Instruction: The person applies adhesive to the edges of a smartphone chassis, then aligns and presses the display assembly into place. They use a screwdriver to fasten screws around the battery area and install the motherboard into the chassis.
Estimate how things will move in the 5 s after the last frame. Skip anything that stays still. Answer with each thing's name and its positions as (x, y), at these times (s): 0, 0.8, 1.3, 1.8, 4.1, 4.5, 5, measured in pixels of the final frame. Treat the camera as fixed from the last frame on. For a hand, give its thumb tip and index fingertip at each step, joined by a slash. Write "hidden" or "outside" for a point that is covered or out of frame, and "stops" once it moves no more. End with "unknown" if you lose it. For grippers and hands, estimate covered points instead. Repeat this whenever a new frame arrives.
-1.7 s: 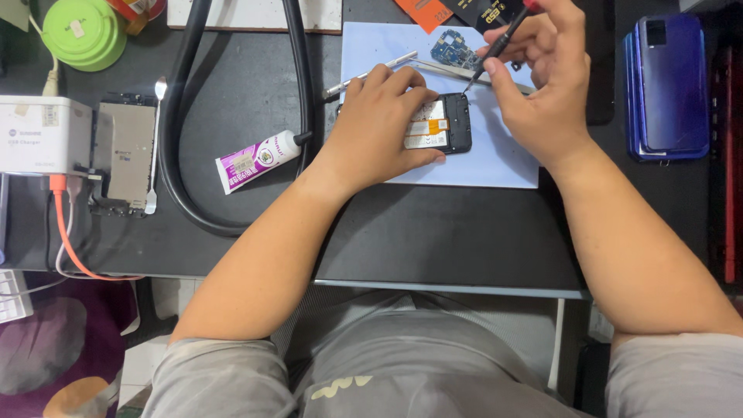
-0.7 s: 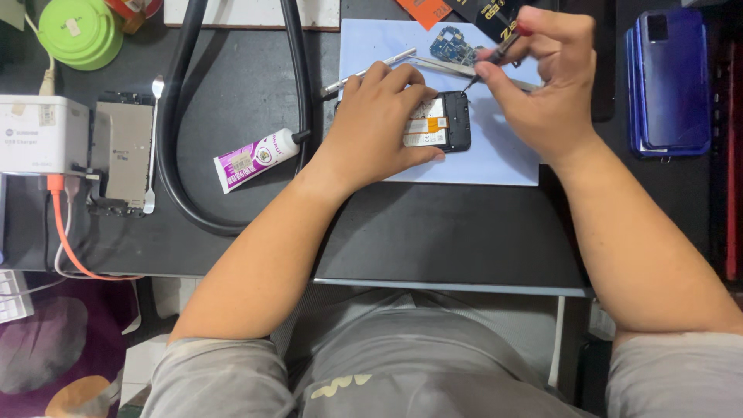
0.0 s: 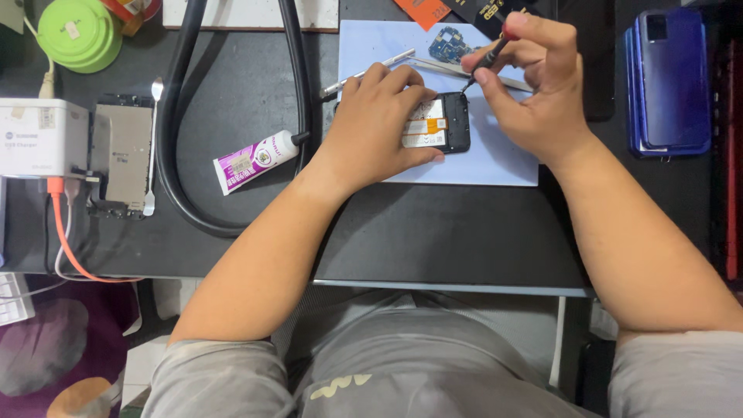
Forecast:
black smartphone chassis with battery: (414, 123) (415, 123) (416, 125) (413, 125) (443, 102) (439, 127) (390, 31)
black precision screwdriver with red cap: (491, 53) (487, 60) (511, 52) (506, 39) hidden (465, 83) (465, 83)
left hand: (435, 162)/(430, 98) (436, 162)/(431, 95) (423, 164)/(424, 69) (419, 158)/(422, 89) outside (444, 95)/(406, 40) (377, 61)/(386, 21)
right hand: (483, 70)/(522, 29) (476, 72)/(516, 32) (504, 60)/(553, 22) (514, 55)/(512, 30) (485, 85)/(454, 50) (468, 108)/(433, 75) (520, 34)/(553, 9)

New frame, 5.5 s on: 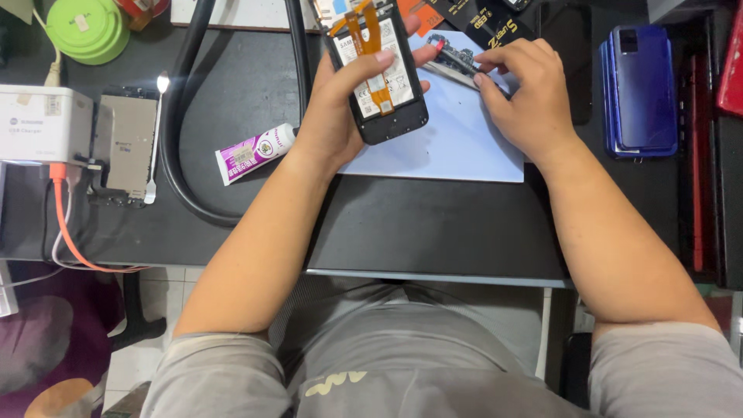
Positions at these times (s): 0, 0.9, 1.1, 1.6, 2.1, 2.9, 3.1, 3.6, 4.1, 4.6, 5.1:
black smartphone chassis with battery: (373, 63) (399, 79) (403, 88) (415, 89) (425, 105) (419, 119) (419, 118) (426, 122) stops
blue phone motherboard: (456, 57) (471, 38) (485, 28) (507, 49) (490, 44) (462, 71) (458, 74) (454, 75) (446, 78) stops
left hand: (384, 58)/(395, 7) (375, 38)/(428, 39) (382, 38)/(435, 50) (421, 108)/(440, 64) (445, 128)/(453, 85) (417, 104)/(447, 91) (417, 109)/(450, 90) (432, 123)/(453, 95) (433, 119)/(447, 90) (431, 120)/(450, 92) (443, 115)/(454, 92)
right hand: (481, 81)/(482, 65) (482, 69)/(481, 66) (504, 51)/(506, 44) (530, 58)/(546, 40) (511, 58)/(514, 56) (489, 76)/(503, 60) (484, 81)/(500, 63) (476, 84)/(492, 67) (468, 87)/(480, 73) (468, 89)/(476, 76) (464, 87)/(475, 69)

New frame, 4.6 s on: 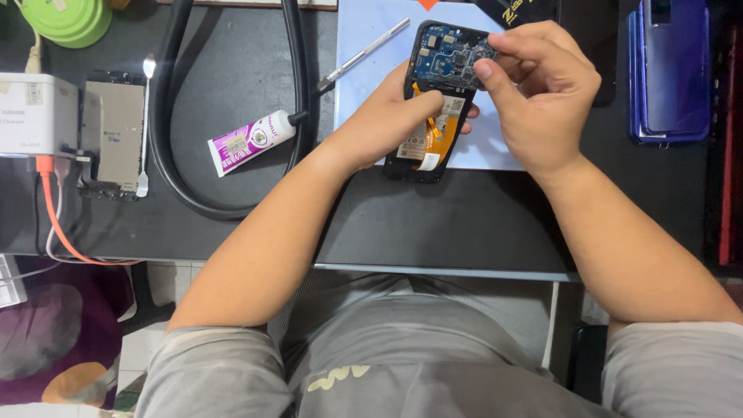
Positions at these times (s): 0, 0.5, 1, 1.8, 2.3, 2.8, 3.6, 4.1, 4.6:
black smartphone chassis with battery: (437, 103) (439, 105) (440, 106) (441, 113) (449, 113) (444, 113) (454, 71) (430, 111) (430, 115)
blue phone motherboard: (454, 56) (456, 57) (458, 56) (460, 63) (465, 62) (457, 59) (423, 40) (398, 103) (396, 111)
left hand: (439, 100)/(461, 69) (452, 95)/(465, 69) (433, 59)/(470, 69) (438, 72)/(469, 68) (439, 68)/(471, 69) (437, 60)/(467, 66) (398, 27)/(421, 32) (431, 73)/(422, 42) (390, 140)/(406, 84)
right hand: (481, 66)/(491, 51) (477, 63)/(490, 43) (479, 63)/(490, 42) (491, 60)/(499, 53) (490, 58)/(505, 35) (481, 68)/(483, 69) (462, 119)/(485, 42) (452, 155)/(449, 78) (454, 156)/(442, 84)

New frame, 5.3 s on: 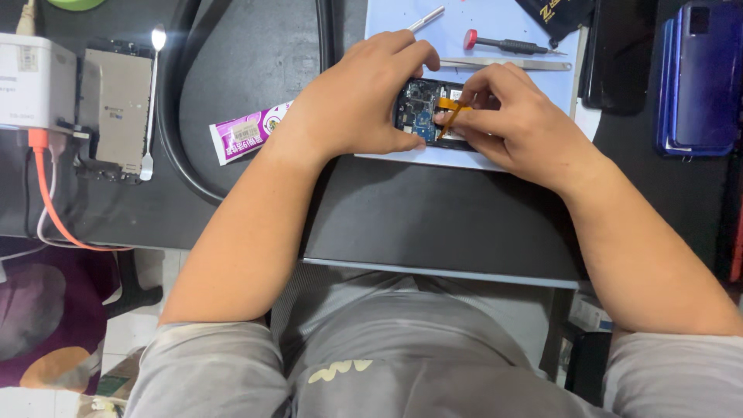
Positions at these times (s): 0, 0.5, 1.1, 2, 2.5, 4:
right hand: (454, 134)/(448, 118) (458, 135)/(446, 124) (451, 132)/(445, 99) (446, 137)/(444, 108) (453, 140)/(440, 104) (478, 155)/(486, 67)

